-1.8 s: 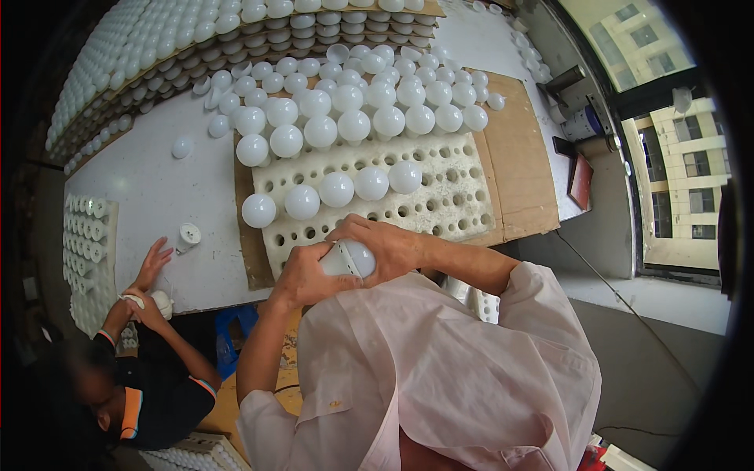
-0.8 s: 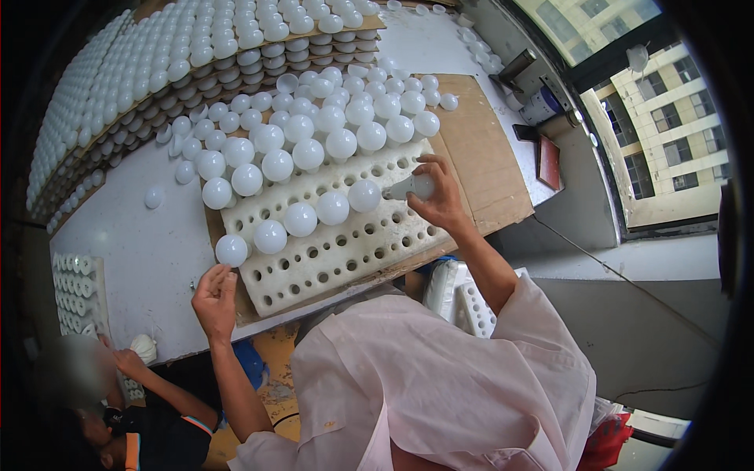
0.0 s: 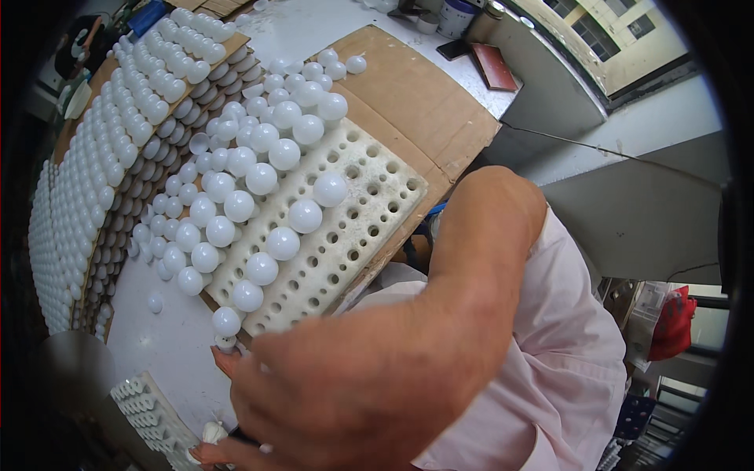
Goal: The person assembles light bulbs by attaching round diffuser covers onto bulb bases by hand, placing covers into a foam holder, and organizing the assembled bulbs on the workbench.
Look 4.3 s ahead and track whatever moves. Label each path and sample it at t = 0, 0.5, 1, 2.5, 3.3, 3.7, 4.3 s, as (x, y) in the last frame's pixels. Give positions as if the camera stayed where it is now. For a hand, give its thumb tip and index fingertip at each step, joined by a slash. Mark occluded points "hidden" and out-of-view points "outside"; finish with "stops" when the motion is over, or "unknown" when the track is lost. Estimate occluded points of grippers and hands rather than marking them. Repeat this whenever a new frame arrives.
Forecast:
white bulb base: (226, 344) (225, 374) (263, 409) (239, 358) (259, 347) (266, 353) (277, 351)
round white diffuser cover: hidden hidden (277, 70) (401, 128) (289, 307) (284, 323) (290, 335)
left hand: (235, 344)/(220, 341) (241, 377)/(231, 380) (279, 412)/(273, 417) (261, 350)/(244, 338) (290, 355)/(271, 327) (292, 364)/(277, 338) (300, 363)/(285, 342)
right hand: (318, 438)/(251, 424) (334, 201)/(283, 177) (287, 77)/(277, 61) (400, 137)/(396, 116) (310, 336)/(264, 301) (305, 347)/(258, 320) (311, 355)/(263, 329)

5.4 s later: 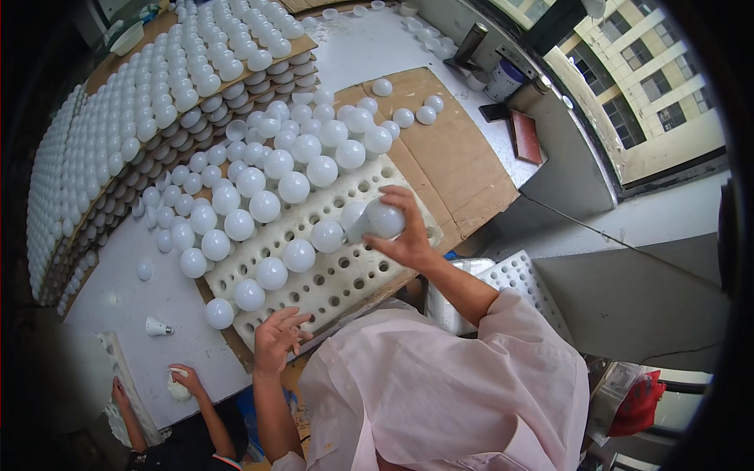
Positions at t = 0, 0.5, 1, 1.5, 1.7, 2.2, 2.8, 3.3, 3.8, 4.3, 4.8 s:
white bulb base: (362, 228) (376, 221) hidden hidden hidden hidden hidden hidden hidden hidden hidden
round white diffuser cover: (384, 217) (382, 201) stops
white bulb base: (158, 327) (158, 327) (158, 327) (158, 327) (158, 327) (194, 297) (257, 332) (279, 332) (282, 338) (278, 355) (283, 348)
round white diffuser cover: (434, 105) (434, 105) (402, 123) (417, 141) (416, 142) (435, 213) (323, 275) (311, 300) (311, 317) (311, 337) (316, 327)
left hand: (296, 326)/(297, 310) (289, 334)/(285, 324) (278, 380)/(275, 378) (234, 355)/(230, 355) (201, 338)/(189, 339) (205, 301)/(185, 296) (281, 346)/(277, 317) (307, 343)/(301, 317) (310, 347)/(304, 324) (311, 353)/(309, 338) (317, 343)/(315, 331)
right hand: (369, 237)/(384, 199) (402, 161)/(406, 129) (401, 135)/(398, 123) (413, 156)/(419, 130) (417, 157)/(427, 138) (457, 210)/(437, 195) (339, 296)/(308, 245) (324, 335)/(294, 287) (326, 344)/(284, 303) (312, 357)/(278, 332) (318, 348)/(289, 330)

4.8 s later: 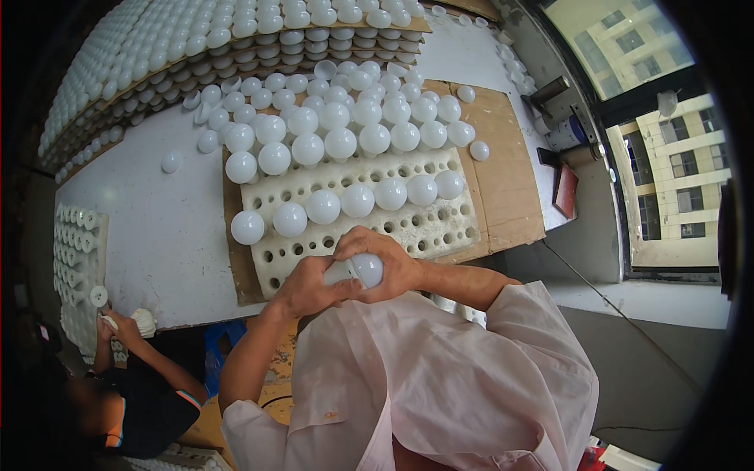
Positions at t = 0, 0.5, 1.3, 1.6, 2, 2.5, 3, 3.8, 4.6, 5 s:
white bulb base: (341, 274) (349, 275) (376, 257) (486, 184) hidden hidden hidden hidden hidden hidden
round white diffuser cover: (366, 270) (370, 277) (379, 240) (498, 187) (477, 181) stops
white bulb base: (99, 297) (99, 297) (99, 297) (99, 297) (99, 297) (99, 297) (168, 236) (211, 292) (328, 295) (360, 294)
round white diffuser cover: (479, 151) (479, 151) (479, 151) (479, 151) (481, 148) (488, 156) (505, 210) (314, 244) (328, 253) (341, 254)
left hand: (362, 287)/(352, 277) (366, 288)/(353, 286) (355, 233)/(377, 247) (382, 259)/(383, 253) (342, 272)/(340, 263) (211, 266)/(198, 263) (199, 234)/(202, 233) (244, 242)/(247, 228) (295, 250)/(288, 239) (299, 256)/(292, 243)
right hand: (354, 294)/(339, 262) (356, 296)/(343, 265) (375, 270)/(377, 216) (479, 193)/(506, 171) (480, 159)/(488, 140) (480, 160)/(488, 144) (508, 208)/(512, 196) (302, 277)/(296, 215) (319, 281)/(314, 225) (330, 274)/(319, 233)

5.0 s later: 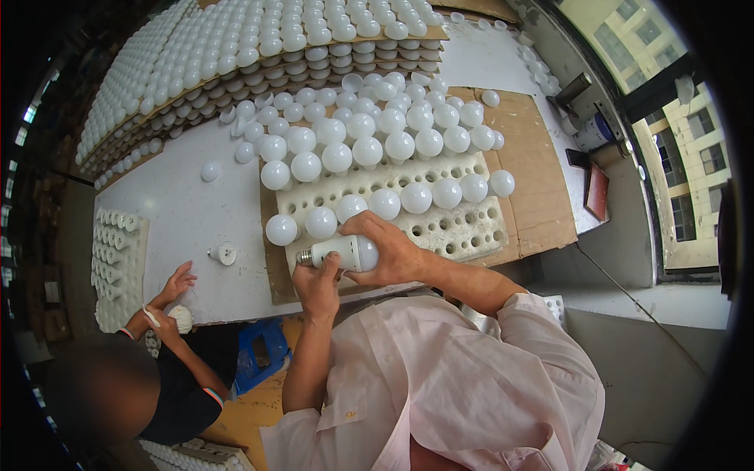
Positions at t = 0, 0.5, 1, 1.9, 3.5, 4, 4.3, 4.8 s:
white bulb base: (333, 253) (341, 271) (348, 282) (332, 266) hidden hidden hidden hidden
round white diffuser cover: (365, 253) (363, 273) (370, 283) (354, 244) (288, 260) stops
white bulb base: (223, 254) (223, 254) (223, 254) (223, 254) (238, 299) (286, 241) (306, 250) (275, 291)
round white diffuser cover: hidden hidden hidden hidden hidden (502, 141) (384, 229) (334, 267)
left hand: (325, 254)/(320, 243) (364, 282)/(350, 261) (365, 290)/(347, 279) (284, 277)/(306, 280) (252, 288)/(248, 282) (309, 267)/(306, 252) (332, 280)/(331, 255) (322, 304)/(317, 279)
right hand: (354, 272)/(343, 233) (359, 290)/(342, 260) (364, 293)/(351, 274) (346, 264)/(354, 230) (486, 152)/(488, 133) (495, 158)/(501, 128) (379, 265)/(369, 209) (335, 301)/(314, 254)

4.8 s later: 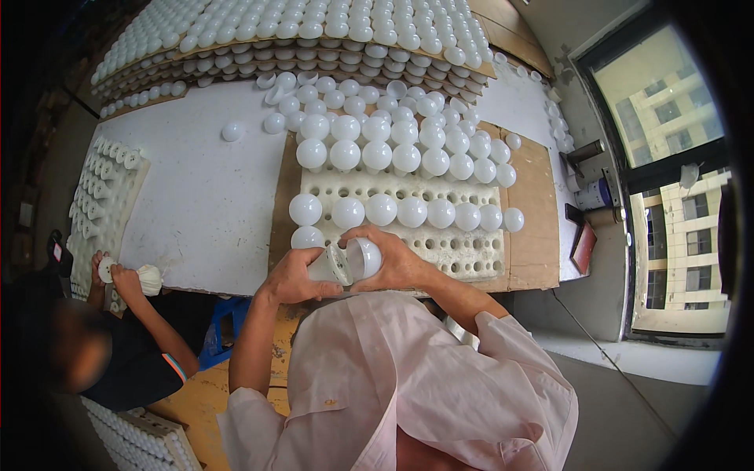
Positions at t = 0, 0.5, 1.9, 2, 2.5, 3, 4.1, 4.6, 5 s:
white bulb base: (329, 266) (327, 273) (350, 283) (351, 283) (348, 276) (384, 237) hidden hidden hidden
round white diffuser cover: (363, 258) (350, 273) (371, 285) (372, 284) (364, 265) (408, 229) (352, 243) stops
white bulb base: (107, 270) (107, 270) (107, 270) (107, 270) (107, 270) (107, 270) (180, 187) (232, 272) (248, 279)
round white diffuser cover: hidden hidden hidden hidden hidden hidden hidden (425, 106) (438, 98)
left hand: (341, 293)/(336, 267) (340, 295)/(332, 278) (372, 300)/(359, 283) (372, 298)/(358, 285) (365, 277)/(355, 283) (301, 270)/(315, 271) (188, 188)/(177, 198) (233, 283)/(219, 270) (251, 292)/(234, 273)
right hand: (354, 292)/(345, 240) (343, 298)/(333, 250) (360, 296)/(353, 276) (362, 296)/(357, 275) (360, 291)/(348, 255) (392, 254)/(411, 210) (474, 240)/(479, 222) (429, 123)/(420, 97) (437, 109)/(441, 87)

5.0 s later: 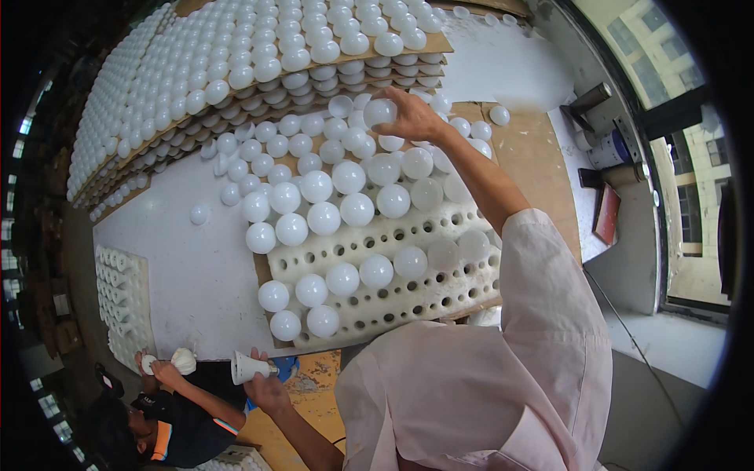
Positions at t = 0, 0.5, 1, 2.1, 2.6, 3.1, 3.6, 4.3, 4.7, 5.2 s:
white bulb base: (249, 369) (330, 331) (358, 347) (346, 391) (337, 392) (334, 407) (321, 386) hidden hidden hidden
round white diffuser cover: (379, 114) (474, 288) (475, 293) (392, 337) (376, 349) (377, 360) (364, 332) (353, 312) stops
white bulb base: (148, 364) (148, 364) (148, 364) (148, 364) (148, 364) (148, 364) (148, 364) (218, 271) (205, 267) (224, 317)
left hand: (256, 375)/(241, 356) (326, 342)/(319, 299) (349, 347)/(349, 309) (368, 369)/(369, 347) (365, 369)/(363, 350) (366, 376)/(360, 353) (364, 359)/(351, 335) (230, 279)/(206, 267) (216, 264)/(201, 264) (229, 320)/(225, 302)
right hand: (380, 131)/(380, 98) (467, 302)/(480, 279) (464, 297)/(487, 279) (385, 365)/(375, 321) (373, 368)/(353, 332) (366, 373)/(350, 357) (360, 358)/(344, 324) (373, 326)/(373, 296) (467, 286)/(488, 270) (458, 284)/(494, 257)

